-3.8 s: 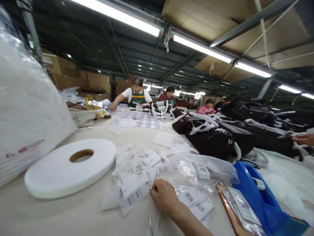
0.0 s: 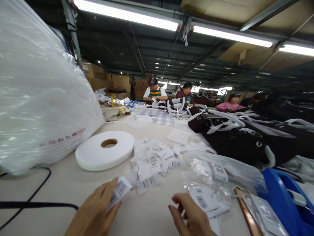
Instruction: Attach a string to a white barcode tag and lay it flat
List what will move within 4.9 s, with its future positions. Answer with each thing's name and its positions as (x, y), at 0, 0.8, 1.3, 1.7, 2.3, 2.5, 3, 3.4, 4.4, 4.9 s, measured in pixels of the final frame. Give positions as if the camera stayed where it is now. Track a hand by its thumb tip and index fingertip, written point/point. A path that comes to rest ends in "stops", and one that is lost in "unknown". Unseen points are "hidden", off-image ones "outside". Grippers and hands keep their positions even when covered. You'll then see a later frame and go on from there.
white barcode tag with string: hidden (130, 182) (132, 160) (141, 170) (143, 172) (143, 174) (146, 170) (159, 171) (174, 185) (175, 191)
strip of barcode stickers: (116, 195) (93, 188) (97, 185) stops
left hand: (114, 198)/(117, 181) (115, 192)/(121, 180) (124, 184)/(122, 166) (136, 172)/(136, 177) (137, 152)/(139, 158) (141, 151)/(143, 156) (146, 144)/(147, 150) (153, 177)/(156, 174) (173, 184)/(174, 196) unknown
right hand: (171, 201)/(169, 198) (129, 168)/(127, 171) (138, 150)/(140, 155) (144, 149)/(145, 157) (157, 135)/(159, 143) (157, 138)/(158, 144) (164, 134)/(165, 141) (170, 131)/(173, 139) (187, 136)/(187, 145) (195, 136)/(195, 144)

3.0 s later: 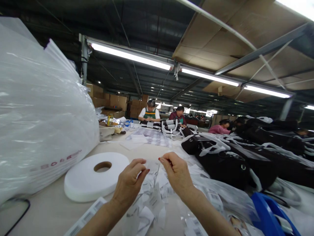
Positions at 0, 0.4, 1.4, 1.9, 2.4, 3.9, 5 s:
white barcode tag with string: (146, 197) (157, 197) (172, 211) (174, 219) (168, 215) outside outside
left hand: (146, 168)/(146, 175) (150, 206)/(153, 202) (171, 212)/(173, 225) unknown
right hand: (163, 159)/(164, 166) (169, 157)/(171, 163) (183, 161)/(183, 170) (189, 162)/(190, 169) (193, 161)/(192, 167) (186, 167)/(185, 177) (193, 170)/(194, 178)

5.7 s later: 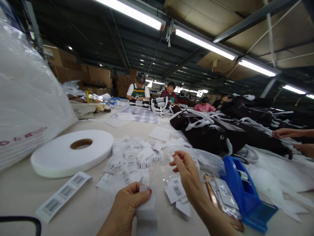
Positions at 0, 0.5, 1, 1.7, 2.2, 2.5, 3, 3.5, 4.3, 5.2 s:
white barcode tag with string: (146, 210) (146, 200) (147, 198) (149, 197) (149, 203) (148, 205) (143, 227) outside outside outside
left hand: (154, 190)/(147, 195) (148, 182)/(144, 186) (149, 187)/(145, 191) (147, 182)/(142, 186) (149, 186)/(144, 191) (149, 186)/(143, 190) (150, 199)/(141, 200) (150, 210)/(146, 203) (152, 182)/(151, 183) (155, 173)/(161, 165)
right hand: (175, 156)/(175, 157) (153, 198)/(156, 214) (148, 199)/(151, 211) (148, 202)/(148, 206) (150, 211)/(151, 213) (152, 202)/(150, 210) (164, 211)/(162, 215) (154, 235)/(154, 228) outside outside

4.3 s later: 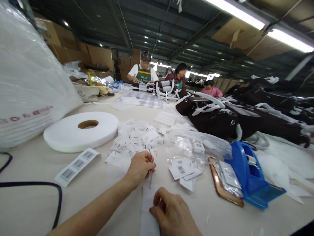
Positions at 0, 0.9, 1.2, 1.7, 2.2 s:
left hand: (156, 160)/(156, 162) (160, 153)/(166, 146) (137, 203)/(145, 205) (136, 212)/(144, 216) (140, 216)/(147, 214)
right hand: (157, 210)/(154, 208) (158, 217)/(152, 215) (158, 218)/(151, 215) (159, 220)/(153, 213) (162, 218)/(156, 208)

